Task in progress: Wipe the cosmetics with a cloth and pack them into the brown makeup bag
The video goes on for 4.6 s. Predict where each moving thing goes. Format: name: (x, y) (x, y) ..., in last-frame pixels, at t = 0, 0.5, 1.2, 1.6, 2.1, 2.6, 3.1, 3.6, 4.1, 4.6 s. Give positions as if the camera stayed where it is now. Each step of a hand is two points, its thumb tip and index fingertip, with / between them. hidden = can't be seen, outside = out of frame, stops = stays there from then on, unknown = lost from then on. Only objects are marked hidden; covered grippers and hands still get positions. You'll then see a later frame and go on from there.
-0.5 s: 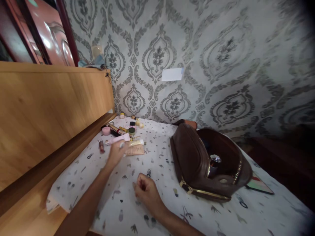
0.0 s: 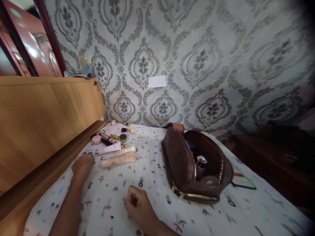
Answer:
small white wiping cloth: hidden hidden (128, 172) (123, 168) (125, 169) (130, 172) (131, 173) (130, 172) (126, 168) (132, 172)
small mauve lip gloss: (91, 155) hidden hidden (128, 182) (131, 179) (136, 168) (139, 171) (142, 169) (140, 169) (142, 176)
left hand: (93, 155)/(89, 158) (117, 157)/(118, 156) (135, 170)/(136, 173) (130, 162)/(127, 173) (131, 162)/(134, 164) (137, 171)/(135, 173) (141, 177)/(142, 170) (139, 173)/(140, 169) (136, 169)/(135, 164) (140, 176)/(139, 168)
right hand: (125, 201)/(132, 204) (132, 182)/(130, 174) (128, 183)/(126, 184) (126, 186)/(125, 183) (128, 183)/(128, 178) (134, 179)/(134, 169) (140, 168)/(140, 166) (146, 165)/(144, 164) (146, 171)/(147, 168) (144, 185)/(144, 181)

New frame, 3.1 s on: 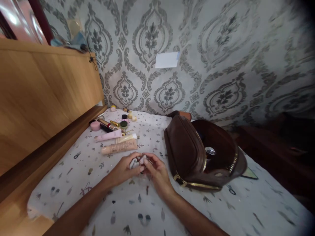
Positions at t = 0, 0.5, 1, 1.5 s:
small white wiping cloth: (133, 163) (133, 161) (129, 157) (135, 161)
small mauve lip gloss: (142, 161) (146, 159) (146, 159) (149, 166)
left hand: (145, 167)/(146, 160) (143, 163)/(144, 158) (140, 159)/(138, 153) (144, 166)/(142, 158)
right hand: (144, 159)/(143, 155) (152, 156)/(148, 154) (151, 162)/(152, 159) (148, 175)/(148, 171)

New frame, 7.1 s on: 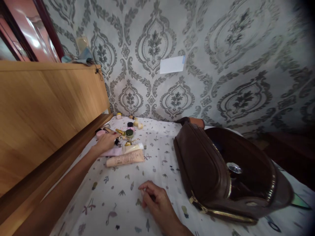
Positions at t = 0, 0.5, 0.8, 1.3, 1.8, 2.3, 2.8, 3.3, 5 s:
beige concealer with dark red band: (111, 132) (111, 132) (111, 133) (112, 132) (115, 131) (116, 137) stops
left hand: (112, 139)/(120, 136) (114, 142)/(121, 141) (113, 145)/(119, 147) (116, 141)/(121, 140) (121, 143)/(123, 145) (137, 148)/(133, 151) (149, 173)/(144, 174) (146, 173)/(145, 174) unknown

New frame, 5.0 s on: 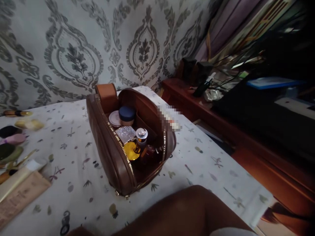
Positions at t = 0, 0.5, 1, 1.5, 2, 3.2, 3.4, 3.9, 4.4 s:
small pink and white tube with purple print: (14, 139) (14, 139) (14, 139) (14, 139) (14, 139) (11, 138) (11, 138) outside outside
large peach tube: (21, 198) (21, 198) (21, 198) (21, 198) (34, 187) outside outside outside hidden

